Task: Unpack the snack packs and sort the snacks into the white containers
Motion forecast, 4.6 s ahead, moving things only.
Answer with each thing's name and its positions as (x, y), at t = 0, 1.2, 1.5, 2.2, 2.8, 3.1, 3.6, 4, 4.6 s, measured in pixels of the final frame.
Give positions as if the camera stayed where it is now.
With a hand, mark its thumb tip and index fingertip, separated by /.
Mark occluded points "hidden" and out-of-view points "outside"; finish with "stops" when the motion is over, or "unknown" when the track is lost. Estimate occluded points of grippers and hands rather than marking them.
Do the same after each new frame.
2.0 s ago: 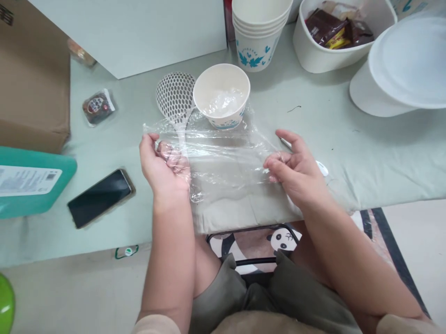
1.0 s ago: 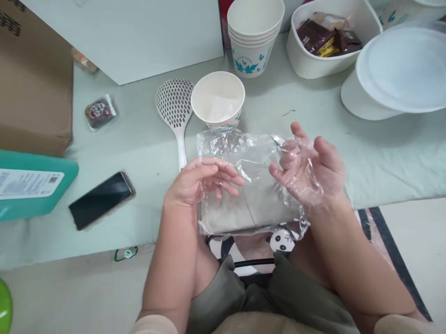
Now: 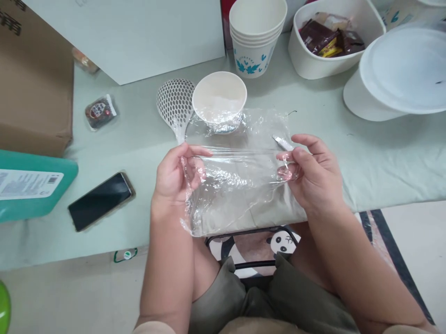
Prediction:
clear plastic wrap sheet: (238, 169) (250, 160) (250, 163) (245, 144) (251, 158) (248, 164) (252, 151) (244, 152) (241, 159)
left hand: (190, 136)/(209, 156) (221, 158)/(201, 126) (224, 156)/(213, 144) (219, 158)/(214, 138) (216, 160)/(205, 160) (209, 144)/(202, 149) (220, 158)/(211, 154) (212, 154)/(197, 154) (213, 150)/(209, 152)
right hand: (288, 145)/(291, 141) (303, 138)/(307, 138) (300, 138)/(299, 143) (285, 153)/(291, 137) (314, 148)/(306, 157) (301, 140)/(296, 153) (278, 155)/(285, 154) (275, 151)/(285, 153) (268, 167)/(279, 164)

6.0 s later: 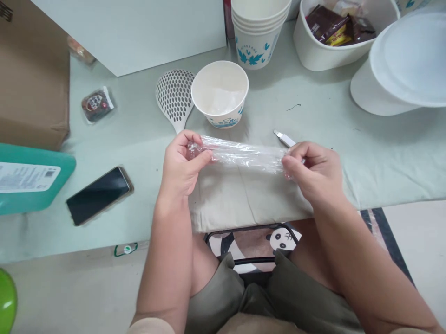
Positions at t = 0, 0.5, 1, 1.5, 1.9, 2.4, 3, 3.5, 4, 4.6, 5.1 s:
clear plastic wrap sheet: (242, 155) (233, 190) (238, 184) (222, 161) (217, 159) (236, 148) (232, 171) (280, 183) (286, 157) (258, 193) (265, 162)
left hand: (216, 154)/(198, 145) (219, 165)/(216, 147) (219, 157)/(212, 123) (204, 140)/(180, 119) (192, 136)/(165, 118) (200, 136)/(183, 120) (204, 139)/(183, 116) (262, 173)/(259, 165) (256, 166)/(254, 158) (260, 191)/(269, 195) (266, 184)/(265, 127)
right hand: (277, 156)/(293, 169) (277, 171)/(268, 155) (240, 200)/(237, 190) (245, 195)/(253, 190) (248, 196)/(249, 190) (273, 162)/(277, 164) (254, 220)/(248, 226) (288, 188)/(257, 200) (311, 150)/(264, 143) (267, 162)/(251, 165) (268, 181)/(263, 196)

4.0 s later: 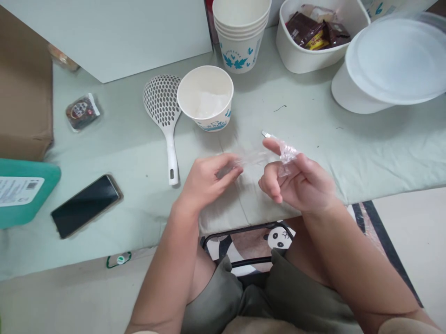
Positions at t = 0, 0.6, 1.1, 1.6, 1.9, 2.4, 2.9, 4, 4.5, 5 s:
clear plastic wrap sheet: (272, 158) (247, 195) (252, 164) (251, 172) (254, 170) (253, 174) (246, 162) (248, 168) (251, 165) (255, 166)
left hand: (245, 168)/(243, 160) (246, 193)/(255, 196) (253, 185)/(251, 129) (254, 178)/(253, 143) (255, 178)/(264, 151) (258, 184)/(265, 168) (257, 170)/(254, 157) (262, 175)/(258, 170) (262, 174)/(253, 175) (260, 171)/(250, 173)
right hand: (291, 151)/(250, 145) (255, 164)/(241, 167) (257, 182)/(254, 197) (258, 184)/(256, 190) (256, 187)/(258, 195) (255, 191)/(252, 195) (267, 170)/(262, 165) (257, 174)/(259, 167) (257, 167)/(259, 166) (259, 164)/(260, 162)

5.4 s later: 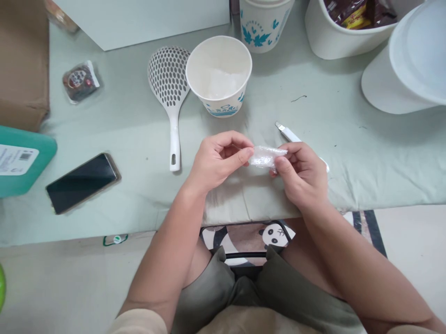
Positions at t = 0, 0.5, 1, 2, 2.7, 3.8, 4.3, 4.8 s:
clear plastic wrap sheet: (266, 157) (269, 158) (264, 160) (256, 168) (237, 166) hidden hidden hidden
white slotted spoon: (171, 91) (171, 91) (171, 91) (171, 91) (171, 91) (171, 91) (166, 103) (67, 99)
left hand: (265, 152)/(254, 153) (269, 165)/(256, 152) (268, 169)/(264, 162) (275, 176)/(256, 173) (242, 175)/(238, 171) (124, 120)/(132, 125) (142, 146)/(151, 142) (50, 142)/(93, 141)
right hand: (272, 155)/(274, 157) (271, 155)/(273, 158) (259, 167)/(261, 167) (253, 173)/(260, 180) (238, 173)/(243, 175) (185, 167)/(182, 172) (172, 173)/(164, 145) (119, 185)/(99, 170)

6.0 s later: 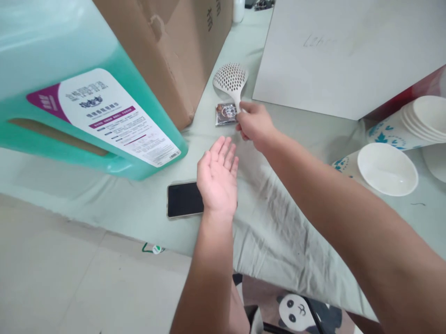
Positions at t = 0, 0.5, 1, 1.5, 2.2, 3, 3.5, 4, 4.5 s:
white slotted spoon: (233, 88) (245, 120) (290, 159) (294, 153) stops
dark wrapped snack pack: (226, 114) (226, 114) (226, 114) (226, 114) (235, 145) (444, 256) (407, 237) (389, 230) (392, 235)
white utility knife: (429, 254) (429, 254) (429, 254) (429, 254) (429, 254) (429, 254) (424, 241) (414, 255) (408, 254)
left hand: (205, 149)/(228, 134) (204, 154)/(224, 136) (227, 156)/(251, 145) (233, 148)/(239, 167) (234, 152)/(240, 175) outside/(442, 223) (426, 237)/(398, 216) (405, 229)/(388, 216) (408, 229)/(390, 219)
right hand: (236, 124)/(234, 109) (261, 180)/(263, 161) (296, 224)/(295, 205) (253, 154)/(248, 140) (234, 154)/(236, 138) (433, 252)/(389, 227) (422, 245)/(421, 237) (415, 269)/(405, 248) (405, 265)/(389, 236)

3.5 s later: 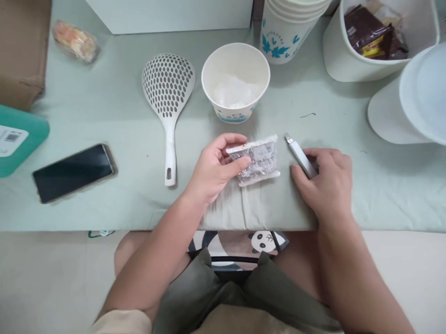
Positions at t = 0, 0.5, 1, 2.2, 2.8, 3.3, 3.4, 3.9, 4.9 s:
dark wrapped snack pack: (255, 161) (253, 161) (258, 166) (242, 146) (236, 141) (231, 137) (230, 136) (230, 140) (254, 165)
white utility knife: (302, 160) (271, 176) (265, 176) (258, 179) (257, 180) (254, 181) (254, 181) (278, 189) (313, 176)
left hand: (255, 155)/(245, 142) (253, 153)/(245, 144) (255, 152)/(247, 147) (238, 138)/(231, 126) (232, 132)/(231, 133) (221, 127)/(224, 135) (220, 127)/(223, 134) (216, 131)/(224, 137) (256, 160)/(244, 149)
right hand: (299, 163)/(301, 156) (269, 188)/(268, 171) (264, 187)/(256, 165) (263, 186)/(246, 166) (263, 189)/(244, 171) (261, 191)/(243, 175) (261, 191)/(243, 175) (280, 193)/(282, 170) (249, 171)/(256, 156)

